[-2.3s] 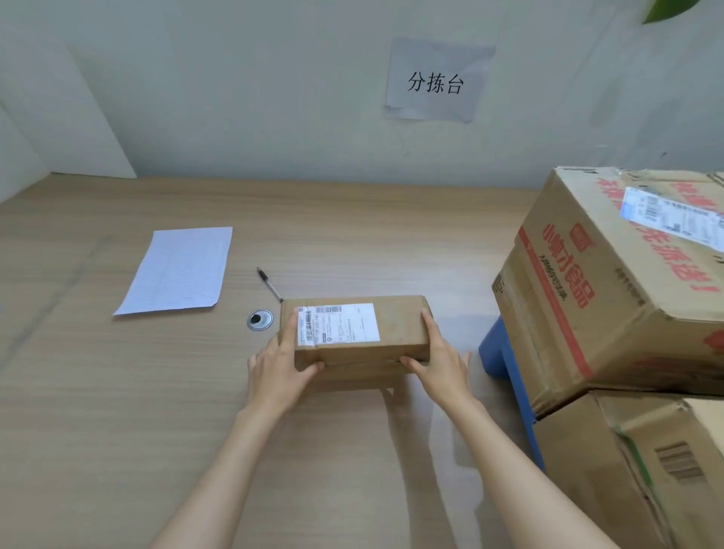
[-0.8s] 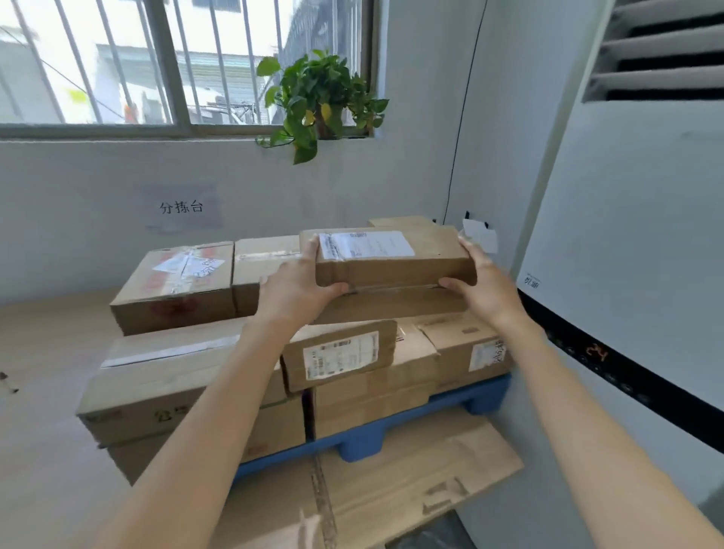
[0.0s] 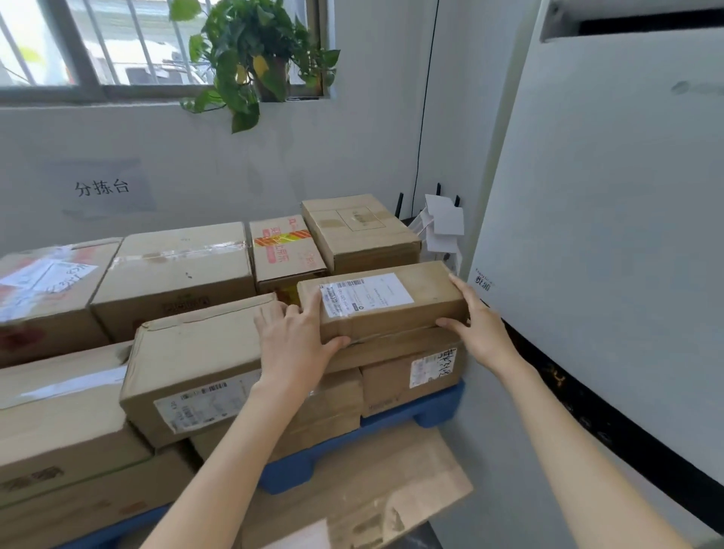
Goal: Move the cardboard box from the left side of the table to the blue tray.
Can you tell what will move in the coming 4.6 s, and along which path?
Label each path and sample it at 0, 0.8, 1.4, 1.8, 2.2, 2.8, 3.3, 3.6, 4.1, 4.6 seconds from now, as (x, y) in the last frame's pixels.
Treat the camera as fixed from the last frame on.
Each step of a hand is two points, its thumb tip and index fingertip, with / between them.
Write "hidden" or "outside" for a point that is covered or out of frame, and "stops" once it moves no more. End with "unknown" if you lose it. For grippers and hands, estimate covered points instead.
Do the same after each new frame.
long brown cardboard box with white shipping label on top: (382, 312) (370, 328) (370, 326) (369, 326) (364, 327) (364, 329) (367, 328) (374, 325) stops
left hand: (350, 329)/(319, 283) (344, 344)/(310, 299) (345, 350)/(323, 303) (368, 358)/(362, 313) (392, 382)/(404, 356) (382, 413)/(401, 384) (383, 394)/(403, 363) (353, 355)/(344, 310) (324, 328)/(299, 292) outside
right hand: (436, 318)/(450, 269) (422, 327)/(432, 280) (423, 331)/(438, 282) (434, 346)/(444, 301) (438, 367)/(440, 317) (438, 368)/(435, 327) (441, 371)/(439, 323) (419, 350)/(445, 286) (405, 320)/(433, 264) (171, 341)/(177, 304)

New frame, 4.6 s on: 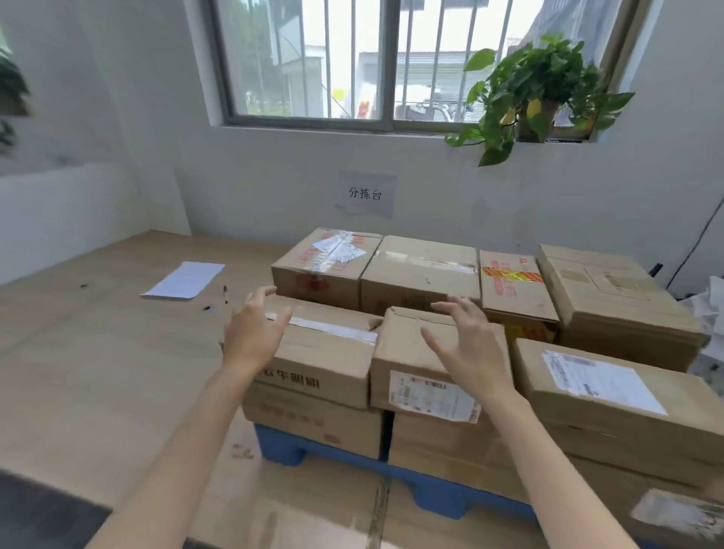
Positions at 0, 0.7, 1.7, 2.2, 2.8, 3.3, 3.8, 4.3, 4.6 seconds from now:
left hand: (289, 306)/(276, 288) (253, 328)/(255, 326) (251, 349)/(265, 373) (270, 305)/(285, 315) (278, 302)/(288, 316) (264, 271)/(283, 278) (260, 361)/(264, 367) (261, 360)/(263, 366) (245, 307)/(255, 309)
right hand: (421, 330)/(432, 303) (301, 375)/(300, 320) (307, 387)/(306, 321) (303, 328)/(323, 299) (300, 336)/(323, 308) (293, 384)/(310, 318) (323, 412)/(326, 339) (328, 419)/(328, 343) (327, 403)/(333, 332)

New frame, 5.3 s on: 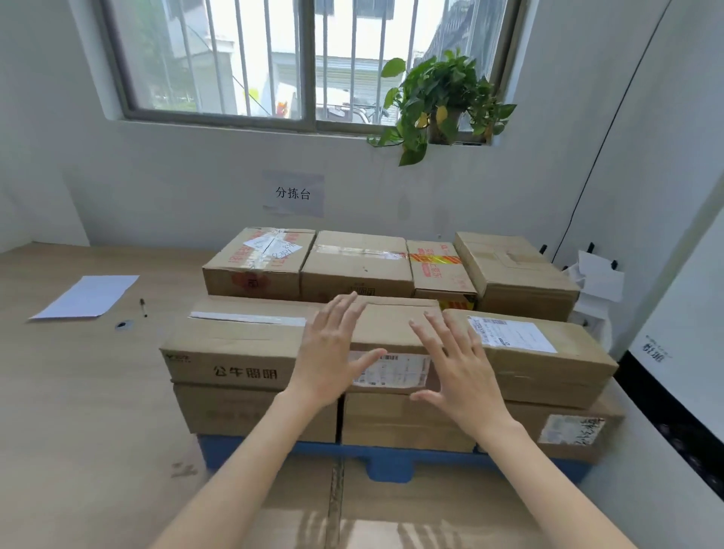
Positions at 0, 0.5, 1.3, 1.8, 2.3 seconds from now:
left hand: (384, 348)/(365, 297) (405, 423)/(403, 336) (400, 422)/(403, 331) (427, 418)/(439, 335) (444, 392)/(435, 333)
right hand: (408, 402)/(417, 320) (470, 437)/(469, 349) (506, 439)/(488, 360) (523, 436)/(503, 360) (513, 423)/(510, 359)

